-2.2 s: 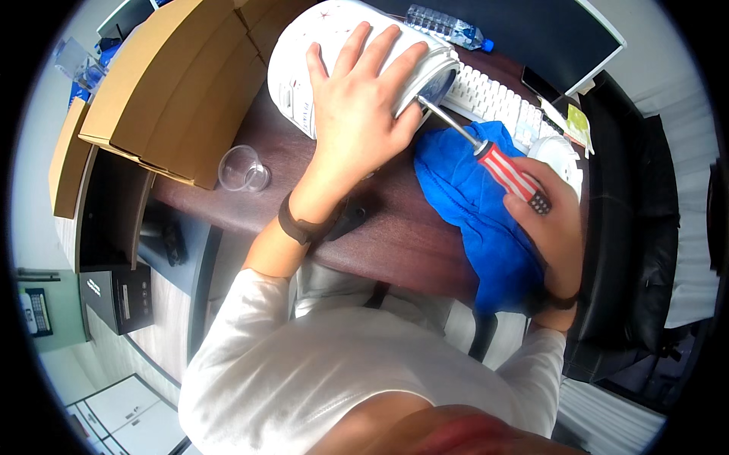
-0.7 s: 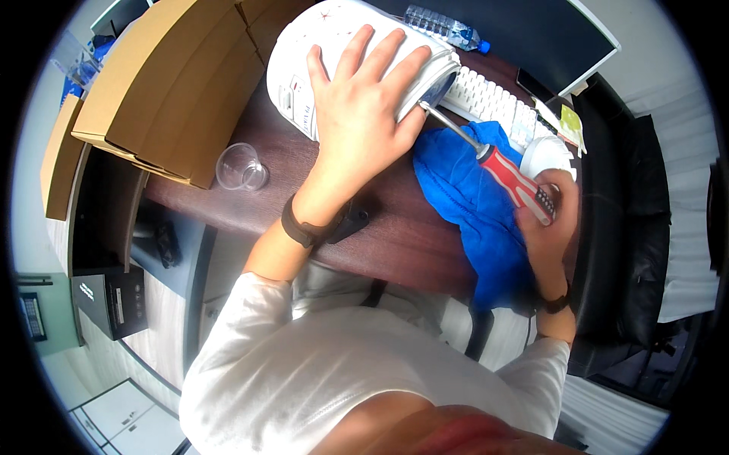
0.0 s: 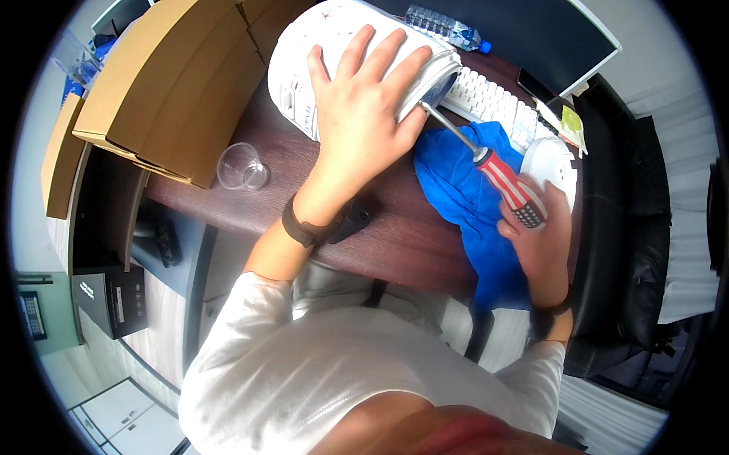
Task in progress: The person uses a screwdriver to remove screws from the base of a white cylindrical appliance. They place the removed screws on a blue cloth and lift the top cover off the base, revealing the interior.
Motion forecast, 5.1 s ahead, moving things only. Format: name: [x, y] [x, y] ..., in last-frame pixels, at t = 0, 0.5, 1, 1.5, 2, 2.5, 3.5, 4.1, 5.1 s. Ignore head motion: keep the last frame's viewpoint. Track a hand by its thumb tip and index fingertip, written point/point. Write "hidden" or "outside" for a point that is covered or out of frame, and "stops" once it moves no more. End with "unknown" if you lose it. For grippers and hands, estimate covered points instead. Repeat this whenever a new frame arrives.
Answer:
right hand: [542, 185]/[521, 174] [516, 207]/[536, 176] [525, 190]/[535, 173] [526, 189]/[519, 184] [530, 179]/[500, 178] [523, 193]/[521, 171] [507, 204]/[528, 176] [545, 197]/[530, 174] [516, 180]/[501, 177]

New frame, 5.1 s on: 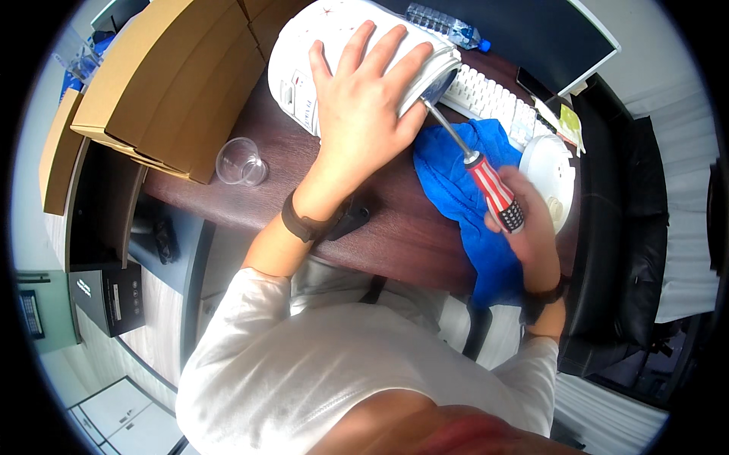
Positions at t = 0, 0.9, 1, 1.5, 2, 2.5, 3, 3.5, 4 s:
white rice cooker with hinged lid: [357, 67] [356, 68] [356, 68] [357, 68] [357, 68] [368, 71] stops
screwdriver with stars-and-stripes handle: [481, 169] [487, 170] [484, 167] [486, 170] [488, 173] [490, 181] [493, 196] stops
small metal screw: hidden hidden hidden hidden hidden [455, 143] [452, 162] [449, 166] [447, 171]
right hand: [516, 177]/[500, 174] [510, 188]/[506, 176] [508, 186]/[503, 175] [511, 188]/[504, 176] [512, 189]/[505, 179] [505, 188]/[505, 187] [508, 208]/[511, 203] [510, 206]/[515, 200] [511, 202]/[515, 199]

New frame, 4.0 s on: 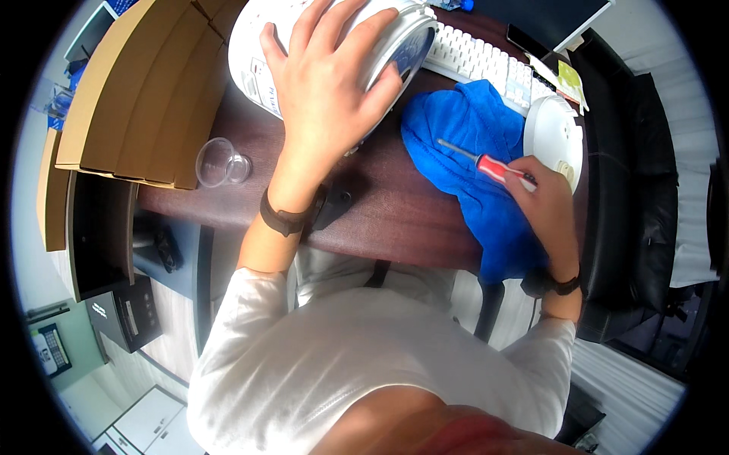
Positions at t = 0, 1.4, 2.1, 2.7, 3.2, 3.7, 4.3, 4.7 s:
white rice cooker with hinged lid: [329, 52] [348, 55] [348, 57] [345, 57] [345, 58] [338, 55] [331, 55] [332, 56]
screwdriver with stars-and-stripes handle: [490, 166] [432, 174] [435, 176] [435, 175] [434, 175] [439, 171] [446, 166] [445, 168]
left hand: [390, 67]/[402, 18] [384, 73]/[411, 44] [380, 71]/[404, 44] [381, 71]/[405, 44] [382, 72]/[406, 45] [384, 63]/[414, 47] stops
right hand: [512, 170]/[516, 166] [464, 207]/[451, 180] [467, 206]/[454, 179] [467, 207]/[454, 181] [466, 208]/[454, 182] [482, 182]/[458, 180] [502, 175]/[485, 172] [472, 191]/[468, 181]

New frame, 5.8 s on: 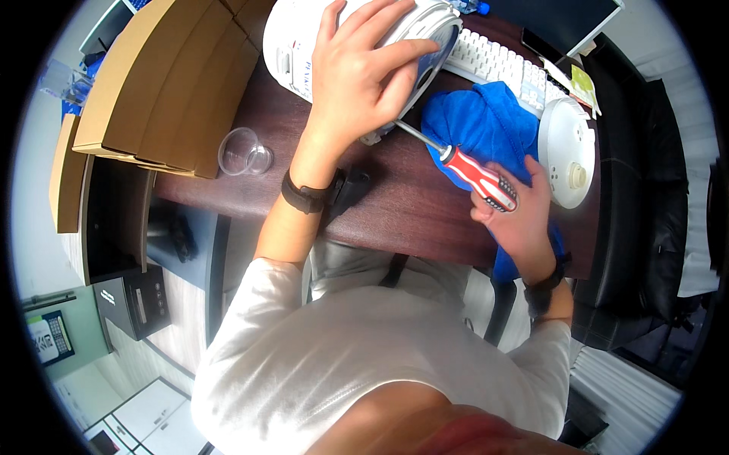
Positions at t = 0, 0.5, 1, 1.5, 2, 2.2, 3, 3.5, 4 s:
screwdriver with stars-and-stripes handle: [459, 162] [464, 162] [461, 159] [463, 158] [463, 159] [450, 166] [448, 172] [440, 181] [433, 187]
right hand: [521, 170]/[485, 168] [495, 194]/[513, 164] [508, 176]/[506, 154] [521, 170]/[499, 161] [512, 186]/[515, 152] [502, 180]/[475, 166] [488, 178]/[466, 171] [470, 195]/[445, 187] [459, 195]/[438, 194]

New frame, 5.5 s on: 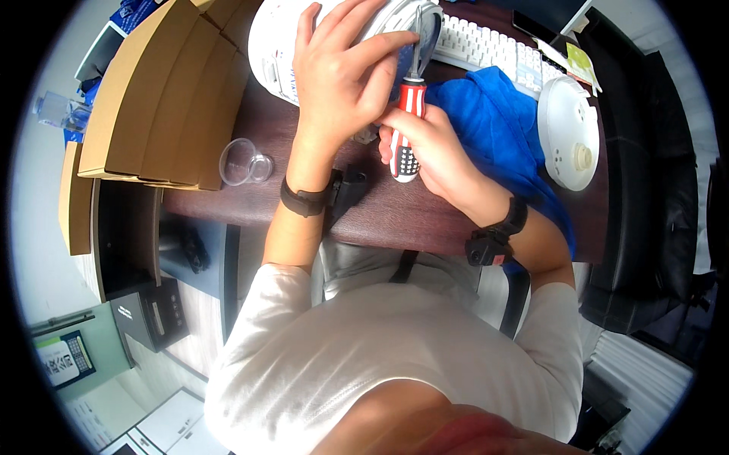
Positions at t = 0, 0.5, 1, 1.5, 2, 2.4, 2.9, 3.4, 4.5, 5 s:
white rice cooker with hinged lid: [342, 48] [342, 50] [343, 50] [344, 49] [356, 38] [357, 34] [355, 40] [352, 42] [328, 60] [328, 60]
screwdriver with stars-and-stripes handle: [412, 99] [479, 109] [491, 115] [479, 156] [462, 144] [467, 138] [472, 134] [487, 119] [489, 141] [489, 141]
left hand: [392, 53]/[418, 38] [393, 54]/[417, 38] [392, 50]/[417, 36] [400, 60]/[413, 30] [423, 21]/[431, 3] [427, 10]/outside [430, 9]/outside [427, 35]/outside [272, 256]/[270, 253] [264, 270]/[266, 269]
right hand: [381, 110]/[377, 124] [453, 121]/[456, 130] [476, 125]/[473, 121] [496, 188]/[486, 151] [488, 165]/[476, 146] [494, 166]/[482, 146] [501, 167]/[492, 147] [501, 152]/[499, 141] [516, 291]/[515, 289] [522, 279]/[524, 276]

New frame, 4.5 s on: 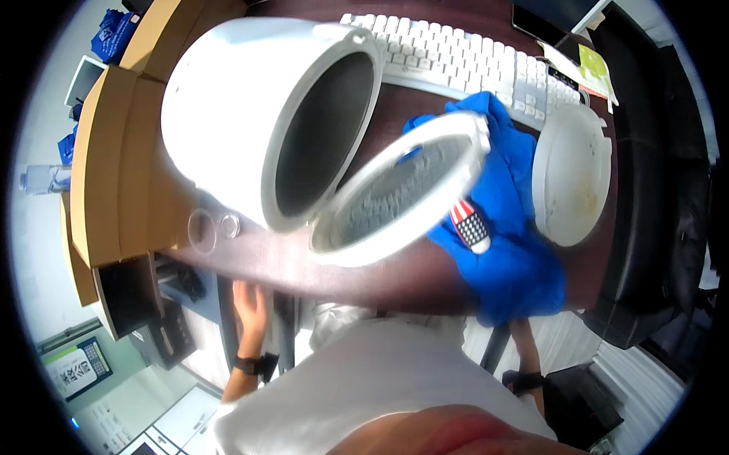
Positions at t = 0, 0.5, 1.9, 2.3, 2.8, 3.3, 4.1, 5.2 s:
white rice cooker with hinged lid: [269, 119] [269, 119] [269, 119] [269, 119] [282, 110] [297, 95] [297, 97] [293, 104]
screwdriver with stars-and-stripes handle: [461, 212] [461, 212] [461, 212] [461, 212] [461, 212] [461, 212] [447, 189] [441, 223]
left hand: [261, 289]/[259, 284] [259, 292]/[261, 290] [266, 318]/[264, 297] [343, 251]/[263, 172] [324, 200]/[253, 128] [327, 118]/[305, 33] [370, 90]/[334, 5] [375, 67]/outside
right hand: [506, 313]/[507, 308] [512, 305]/[516, 299] [500, 329]/[499, 328] [485, 217]/[523, 145] [407, 44]/[398, 29] [424, 46]/[394, 50] [458, 228]/[487, 211] [485, 240]/[482, 220]

